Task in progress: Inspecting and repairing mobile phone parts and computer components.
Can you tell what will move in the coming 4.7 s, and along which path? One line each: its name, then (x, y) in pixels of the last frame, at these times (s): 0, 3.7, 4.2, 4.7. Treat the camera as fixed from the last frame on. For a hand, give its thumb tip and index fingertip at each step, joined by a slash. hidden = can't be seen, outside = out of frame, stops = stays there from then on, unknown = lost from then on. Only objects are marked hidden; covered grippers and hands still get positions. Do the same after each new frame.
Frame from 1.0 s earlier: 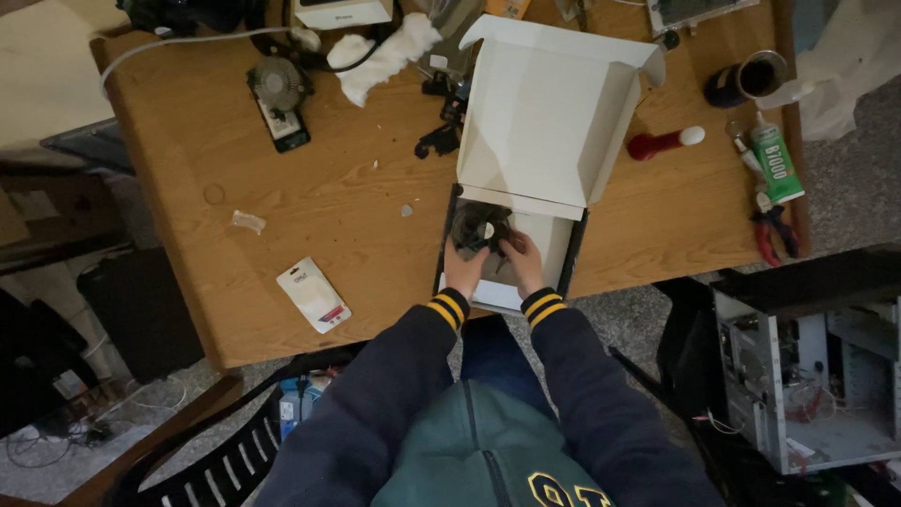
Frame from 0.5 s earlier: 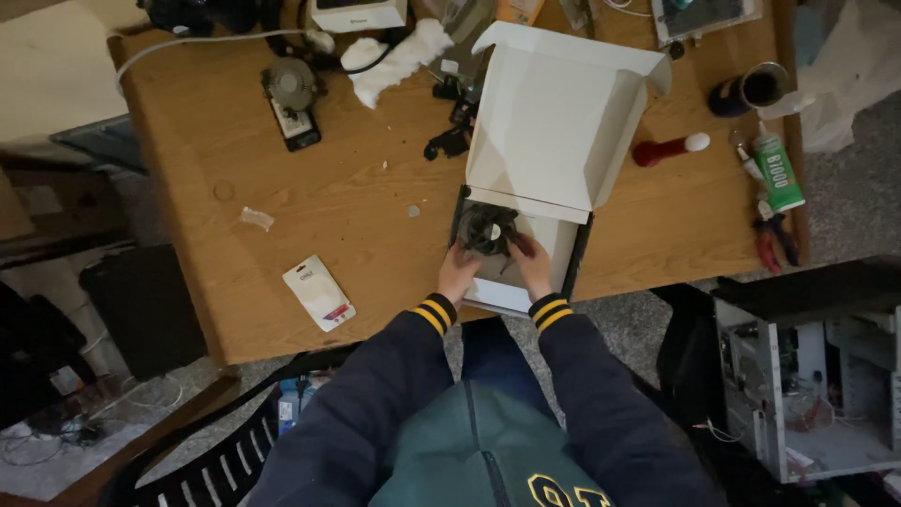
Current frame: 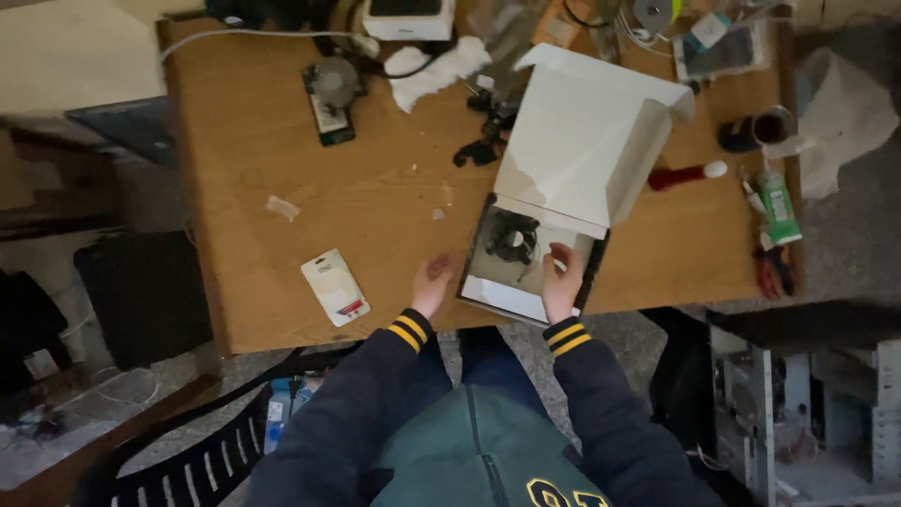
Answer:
black CPU cooler fan with white label: hidden (181, 32) (179, 134) (351, 258)
right hand: (547, 255)/(553, 245) (189, 52)/(201, 27) (191, 160)/(185, 103) (346, 294)/(350, 231)

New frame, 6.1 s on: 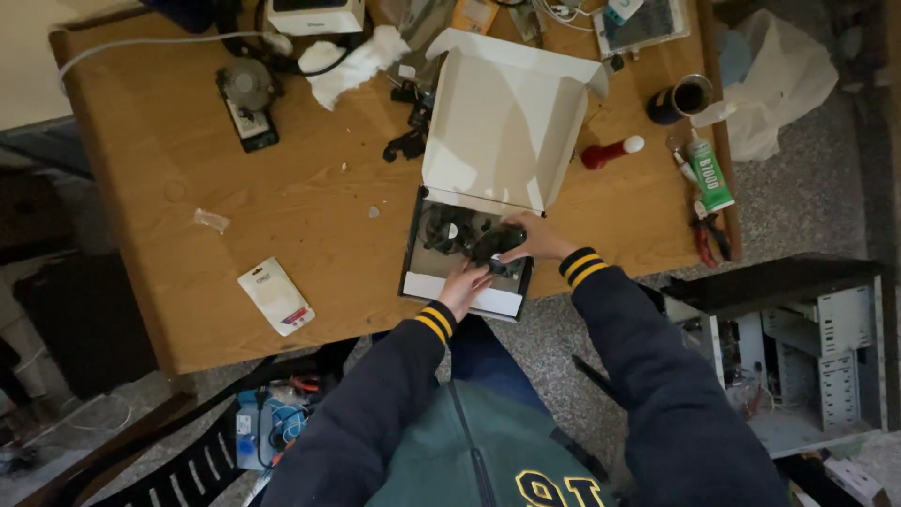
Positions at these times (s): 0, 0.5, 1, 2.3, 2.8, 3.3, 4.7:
open cardboard box with white lid: (484, 203) (484, 203) (484, 203) (489, 192) (488, 184) (493, 206) (520, 194)
left hand: (483, 267)/(483, 255) (485, 274)/(477, 252) (488, 270)/(481, 249) (434, 283)/(441, 259) (418, 299)/(434, 289) (396, 301)/(415, 286) (263, 270)/(269, 261)
right hand: (502, 260)/(502, 221) (502, 251)/(507, 215) (500, 253)/(508, 214) (504, 290)/(506, 265) (505, 316)/(498, 305) (433, 308)/(441, 296) (272, 71)/(290, 76)

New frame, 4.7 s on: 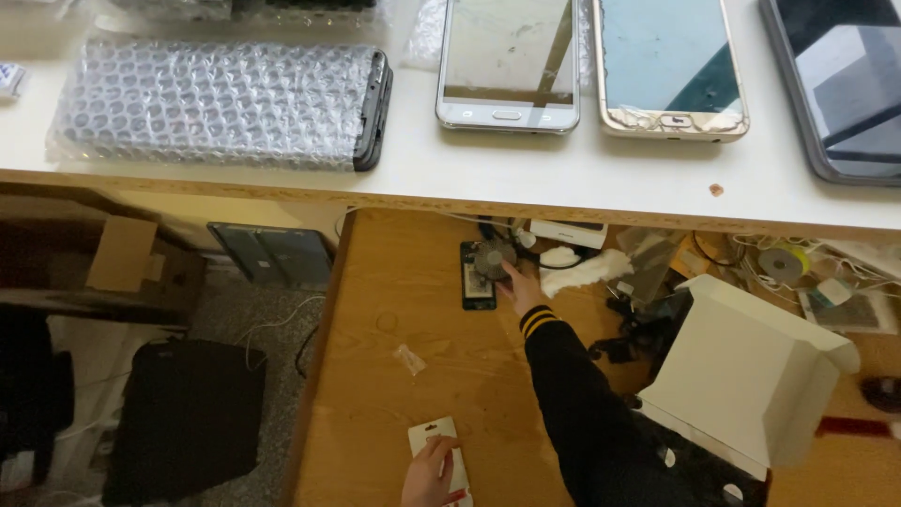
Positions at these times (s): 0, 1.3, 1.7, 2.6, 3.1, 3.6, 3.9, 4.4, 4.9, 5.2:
round CPU cooler with grey heatsink: (494, 259) (552, 320) (567, 353) outside outside outside outside outside outside outside
open cardboard box with white lid: (711, 430) (711, 430) (711, 430) (711, 430) (693, 438) (693, 434) (702, 442) (714, 447) (724, 453) (730, 451)
left hand: (449, 453)/(457, 444) (480, 467)/(490, 454) (486, 464)/(496, 451) (566, 506)/(577, 485) outside outside outside outside stops
right hand: (506, 264)/(510, 268) (571, 316)/(561, 314) (587, 350)/(589, 332) outside outside outside outside outside outside/(667, 498) outside/(673, 499)

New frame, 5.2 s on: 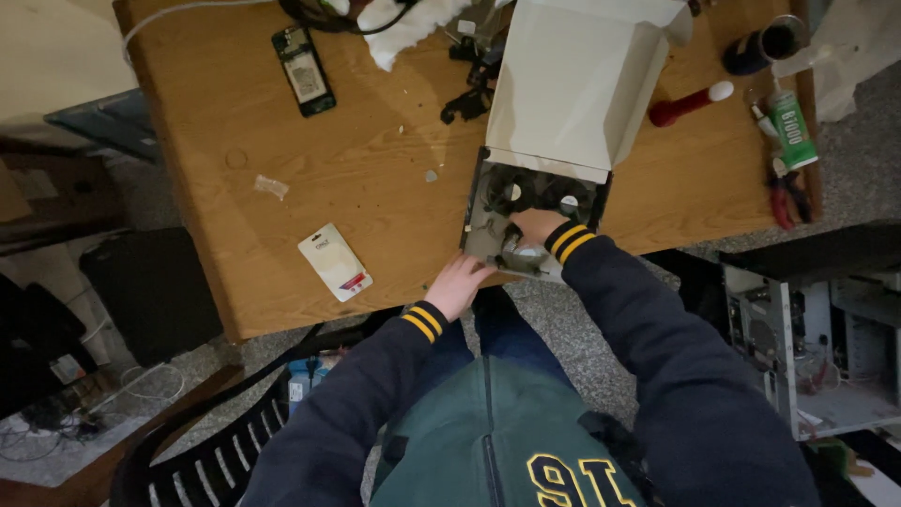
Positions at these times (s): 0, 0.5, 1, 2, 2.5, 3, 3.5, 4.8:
open cardboard box with white lid: (548, 165) (544, 168) (542, 169) (534, 182) (534, 182) (530, 180) (557, 182) (557, 182)
black phone with back cover removed: (304, 72) (304, 72) (304, 72) (304, 72) (304, 72) (304, 72) (304, 72) (286, 81)
left hand: (475, 286)/(495, 266) (477, 281)/(494, 264) (467, 245)/(478, 230) (503, 249)/(489, 242) (499, 248)/(485, 243) (492, 275)/(487, 260) (424, 260)/(426, 247) (271, 265)/(269, 254)
right hand: (519, 248)/(513, 222) (518, 238)/(520, 228) (518, 238)/(516, 224) (530, 261)/(539, 261) (535, 256)/(538, 260) (541, 288)/(545, 278) (455, 223)/(455, 213) (283, 110)/(318, 80)

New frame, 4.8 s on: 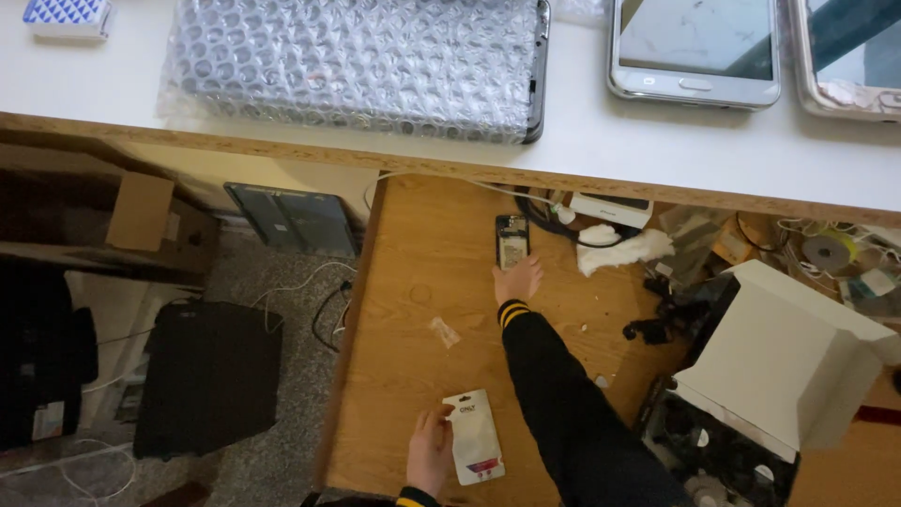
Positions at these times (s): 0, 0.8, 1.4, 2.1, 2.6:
black phone with back cover removed: (512, 245) (543, 342) outside outside hidden
left hand: (448, 424)/(449, 410) (504, 391)/(500, 367) (695, 465)/(691, 442) outside (743, 469)/(751, 437)
right hand: (494, 265)/(538, 253) (542, 378)/(577, 329) outside/(855, 485) outside outside

